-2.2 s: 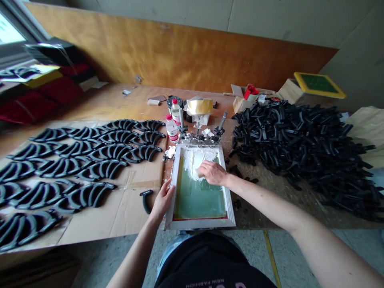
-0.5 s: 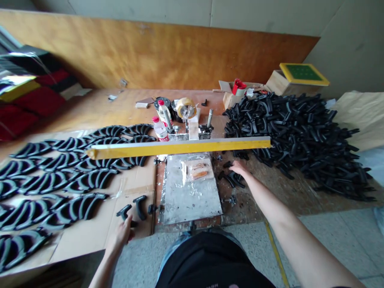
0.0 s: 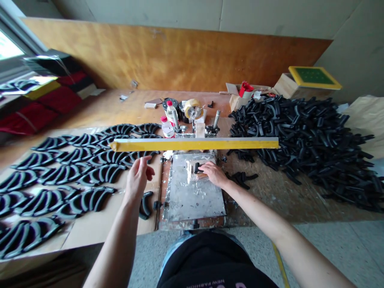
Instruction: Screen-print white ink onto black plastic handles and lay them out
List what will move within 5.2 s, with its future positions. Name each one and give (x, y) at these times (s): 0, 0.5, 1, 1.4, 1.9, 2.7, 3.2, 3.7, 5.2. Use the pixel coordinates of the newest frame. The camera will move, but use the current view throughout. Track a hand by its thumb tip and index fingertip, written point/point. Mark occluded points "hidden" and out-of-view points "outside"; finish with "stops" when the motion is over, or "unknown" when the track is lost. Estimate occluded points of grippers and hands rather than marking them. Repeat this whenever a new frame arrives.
screen-printing frame with green mesh: (196, 145) (198, 183) (198, 186) (198, 185) (197, 170) (195, 144) (195, 144) (197, 176) (196, 156)
small wooden squeegee: (200, 130) (200, 130) (196, 170) (195, 175) (196, 135) stops
black plastic handle: (200, 169) hidden hidden hidden hidden hidden (129, 211) stops
black plastic handle: hidden hidden hidden hidden hidden (230, 176) (198, 170) hidden (116, 221)
left hand: (145, 160)/(152, 161) (160, 174)/(167, 172) (171, 185)/(170, 180) (172, 185)/(169, 181) (148, 163)/(161, 162) unknown
right hand: (205, 172)/(198, 169) (222, 153)/(220, 149) (201, 170)/(198, 171) (200, 175)/(197, 176) (223, 136)/(222, 133) (229, 179)/(229, 176) (206, 172)/(202, 172) unknown

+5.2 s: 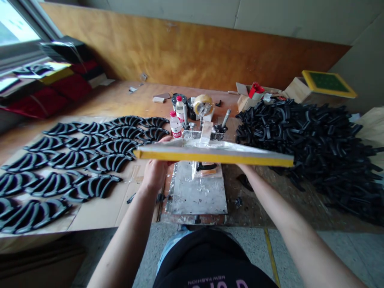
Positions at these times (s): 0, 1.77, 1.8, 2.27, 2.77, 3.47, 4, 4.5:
screen-printing frame with green mesh: (207, 152) (203, 167) (203, 173) (203, 182) (202, 181) (210, 146) (234, 136) (234, 136)
small wooden squeegee: (207, 130) (207, 130) (207, 130) (205, 153) (202, 168) (206, 127) stops
black plastic handle: (137, 200) (137, 200) (137, 200) (137, 200) (137, 200) (137, 200) (137, 200) (128, 207)
black plastic handle: (206, 166) (206, 166) (206, 166) (206, 166) (206, 166) (206, 166) (206, 166) (109, 218)
black plastic handle: hidden hidden hidden hidden hidden (206, 166) (172, 191) (159, 185)
left hand: (159, 143)/(171, 141) (161, 156)/(174, 157) (164, 161)/(174, 161) (177, 180)/(175, 175) (176, 180)/(176, 176) (160, 138)/(173, 139) (161, 189)/(169, 196) unknown

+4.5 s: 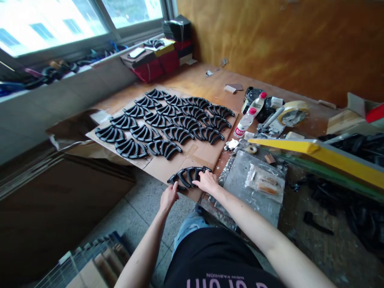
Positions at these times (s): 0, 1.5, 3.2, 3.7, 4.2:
bunch of black plastic handles: hidden hidden (367, 178) (348, 172) (346, 221)
right hand: (193, 182)/(200, 177) (197, 177)/(202, 172) (330, 170)/(340, 164) (317, 162)/(321, 154) (322, 212)/(317, 196)

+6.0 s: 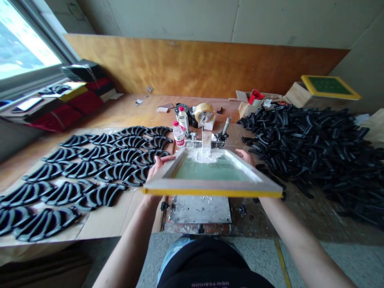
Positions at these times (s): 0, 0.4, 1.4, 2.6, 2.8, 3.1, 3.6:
screen-printing frame with green mesh: (208, 169) (205, 189) (205, 190) (207, 151) (207, 151) (207, 151) (206, 182)
small wooden squeegee: (206, 140) (206, 151) (203, 164) (210, 139) stops
black plastic handle: hidden hidden hidden (149, 196) (152, 206) stops
black plastic handle: hidden hidden hidden (241, 181) (244, 178) (209, 173) hidden
left hand: (161, 158)/(174, 161) (181, 188)/(177, 181) (180, 187)/(178, 182) (158, 197)/(156, 209) (156, 207)/(150, 217) (161, 167)/(162, 171) (166, 172)/(175, 171)
right hand: (233, 155)/(232, 151) (206, 156)/(204, 150) (203, 171)/(201, 166) (240, 184)/(239, 181) (244, 181)/(244, 179) (213, 177)/(209, 174) unknown

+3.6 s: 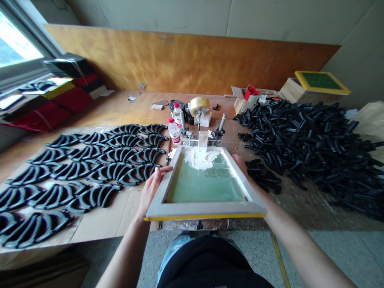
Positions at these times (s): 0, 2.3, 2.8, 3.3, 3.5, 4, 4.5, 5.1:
screen-printing frame with green mesh: (203, 178) (202, 147) (202, 147) (203, 176) (203, 187) (202, 185) (202, 186) (206, 150)
small wooden squeegee: (203, 139) (203, 139) (203, 139) (203, 139) (203, 139) (201, 170) (198, 156) (199, 134)
black plastic handle: hidden (234, 159) (207, 167) hidden hidden hidden hidden (204, 170)

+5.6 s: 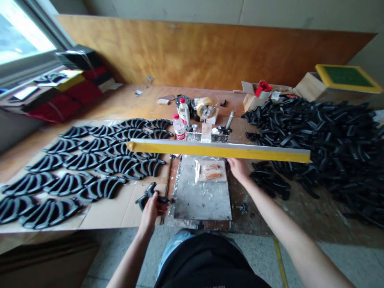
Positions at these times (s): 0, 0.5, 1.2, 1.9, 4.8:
screen-printing frame with green mesh: (213, 150) (213, 150) (207, 180) (205, 185) (207, 179)
small wooden squeegee: (206, 132) (206, 132) (206, 132) (201, 167) (208, 138)
black plastic handle: (153, 194) (136, 207) (132, 209) stops
black plastic handle: hidden (233, 162) hidden hidden (122, 215)
left hand: (158, 194)/(165, 202) (141, 202)/(142, 208) (165, 166)/(176, 167) (179, 184)/(178, 179) (164, 166)/(175, 165)
right hand: (227, 164)/(223, 164) (232, 163)/(231, 159) (234, 158)/(229, 155) (209, 168)/(206, 168) unknown

